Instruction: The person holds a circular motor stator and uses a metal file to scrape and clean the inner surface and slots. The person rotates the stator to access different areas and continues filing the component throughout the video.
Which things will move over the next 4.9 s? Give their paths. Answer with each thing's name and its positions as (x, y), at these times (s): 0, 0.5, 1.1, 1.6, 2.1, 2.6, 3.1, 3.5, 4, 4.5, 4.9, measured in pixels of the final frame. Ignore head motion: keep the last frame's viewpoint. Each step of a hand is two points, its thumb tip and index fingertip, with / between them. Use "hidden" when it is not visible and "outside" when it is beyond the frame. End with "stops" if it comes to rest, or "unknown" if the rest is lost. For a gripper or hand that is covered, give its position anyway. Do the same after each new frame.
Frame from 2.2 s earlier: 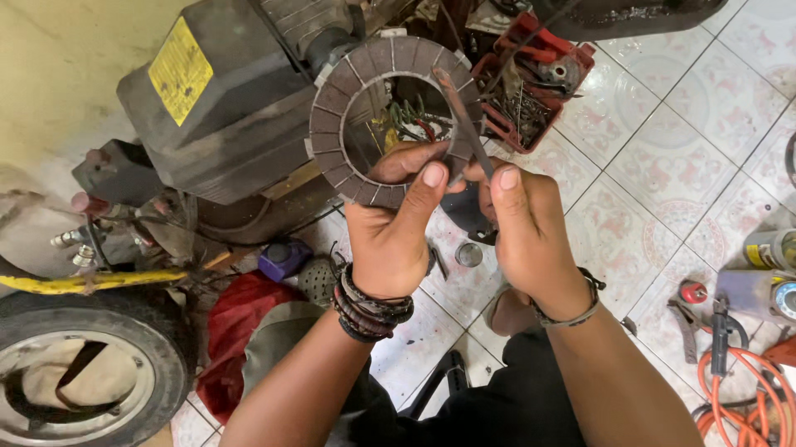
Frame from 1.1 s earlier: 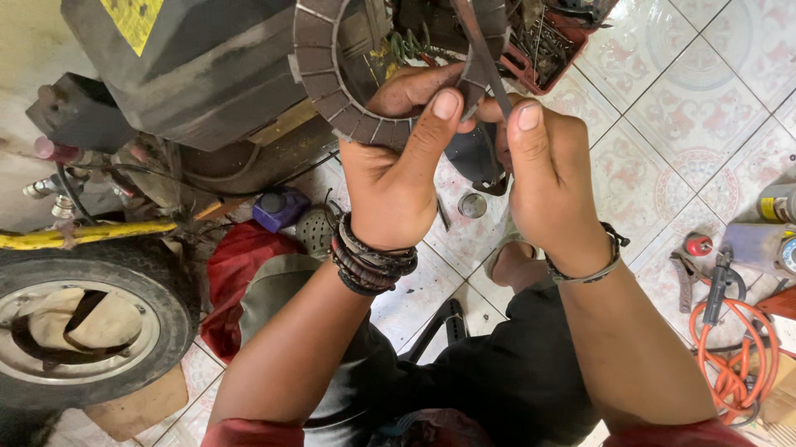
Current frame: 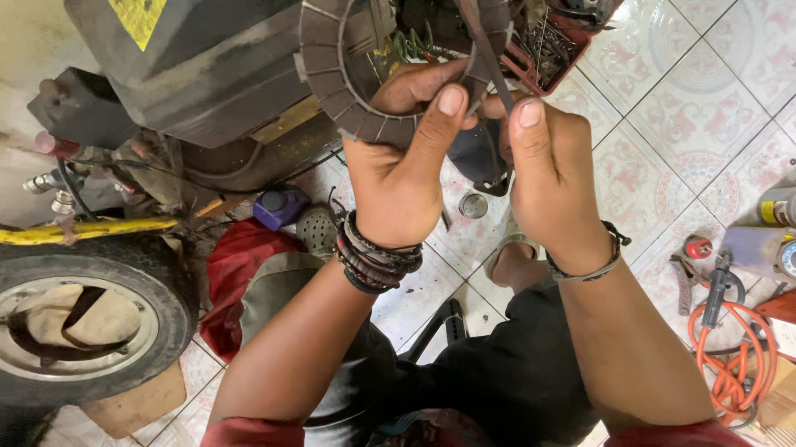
dark segmented ring disc (stator): (405, 47) (408, 39) (410, 44) (400, 47) (400, 47) (412, 55) (390, 41) (392, 42) (395, 48) (400, 50) (404, 53)
thin metal file: (488, 56) (483, 55) (482, 56) (475, 69) (476, 65) (482, 67) (481, 61) (471, 66) stops
left hand: (456, 95)/(468, 70) (455, 100)/(468, 79) (461, 94)/(470, 73) (456, 94)/(467, 75) (454, 95)/(459, 78) (462, 102)/(471, 90) (437, 89)/(446, 73) (441, 91)/(449, 75) (446, 90)/(454, 71) (454, 95)/(460, 76) (459, 98)/(464, 81)
right hand: (531, 106)/(473, 124) (525, 103)/(511, 161) (532, 98)/(482, 141) (526, 107)/(474, 136) (524, 97)/(463, 126) (530, 103)/(468, 131) (532, 96)/(467, 120) (523, 89)/(458, 113) (521, 88)/(456, 125) (525, 94)/(462, 128) (526, 88)/(468, 126)

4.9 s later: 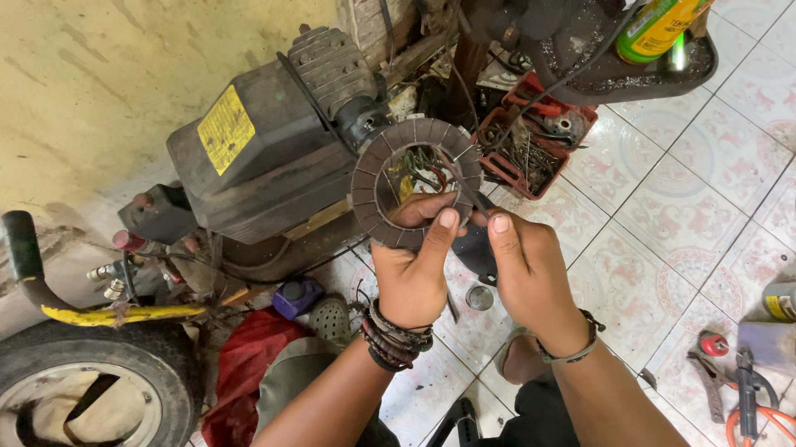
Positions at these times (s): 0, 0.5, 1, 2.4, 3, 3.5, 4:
right hand: (504, 205)/(464, 230) (501, 204)/(459, 232) (502, 207)/(462, 232) (502, 207)/(466, 235) (499, 206)/(461, 236) (501, 207)/(465, 239) (500, 211)/(468, 247)

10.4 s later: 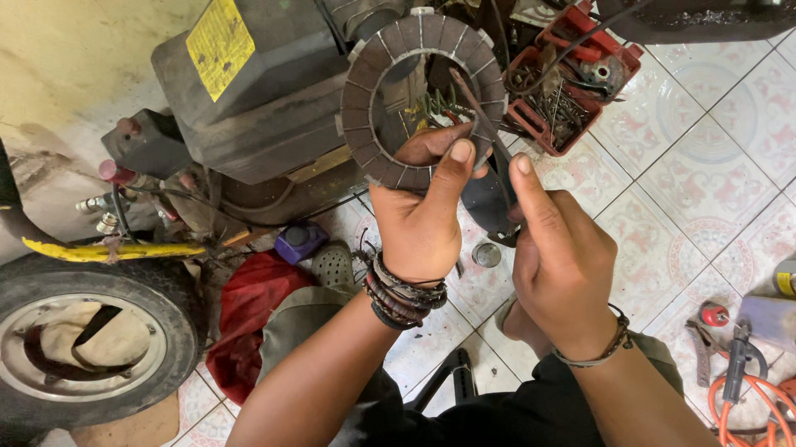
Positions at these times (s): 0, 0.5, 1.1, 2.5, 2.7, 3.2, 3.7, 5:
left hand: (465, 146)/(476, 137) (468, 148)/(477, 140) (471, 150)/(482, 144) (456, 144)/(464, 139) stops
right hand: (547, 213)/(524, 165) (547, 216)/(523, 164) (547, 216)/(522, 161) (531, 217)/(508, 157) (530, 219)/(510, 152) (527, 216)/(507, 154) (529, 218)/(505, 154) (536, 216)/(514, 158)

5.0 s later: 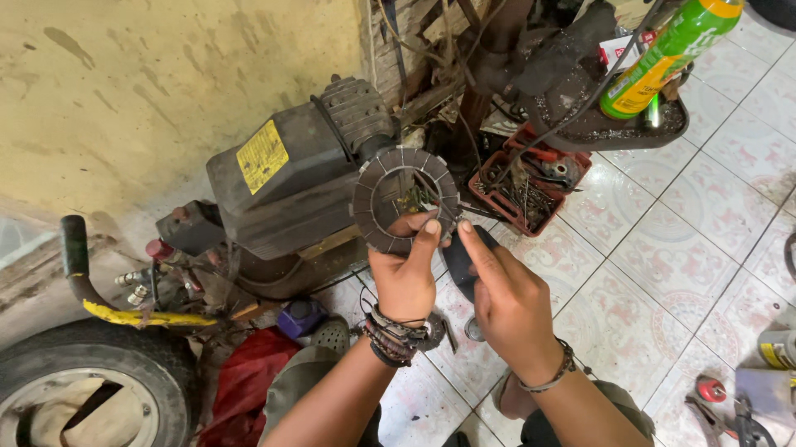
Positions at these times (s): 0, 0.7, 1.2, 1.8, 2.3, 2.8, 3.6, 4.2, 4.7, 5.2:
left hand: (433, 223)/(436, 220) (436, 225)/(438, 221) (429, 221)/(431, 215) (422, 220)/(428, 212) (435, 224)/(437, 216) (436, 223)/(439, 214) (440, 224)/(444, 218) (442, 225)/(446, 220) (444, 227)/(445, 219) (449, 229)/(452, 224)

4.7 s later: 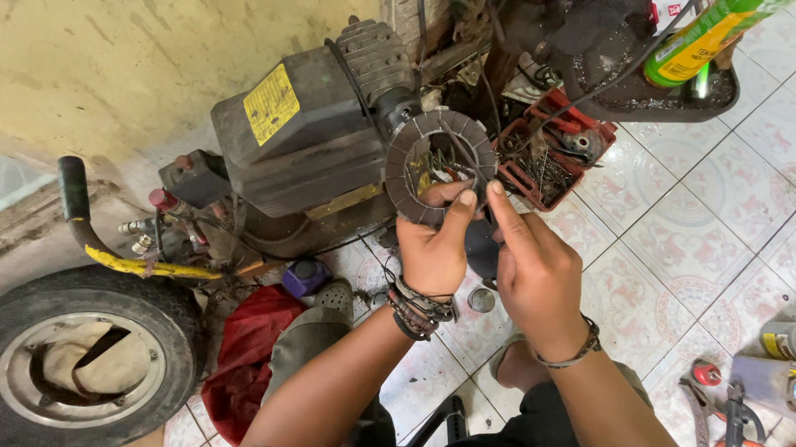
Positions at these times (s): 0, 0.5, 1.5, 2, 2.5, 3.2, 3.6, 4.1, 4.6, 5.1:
dark segmented ring disc (stator): (440, 166) (444, 169) (434, 165) (427, 162) (414, 153) (429, 163) (429, 163) (420, 157) (431, 165) (431, 160)
left hand: (468, 193)/(470, 185) (473, 195)/(477, 190) (464, 191)/(466, 189) (458, 186)/(461, 182) (442, 178)/(443, 178) (458, 189)/(461, 185) (458, 191)/(462, 189) (448, 185)/(454, 179) (460, 192)/(464, 188) (459, 188)/(463, 183)

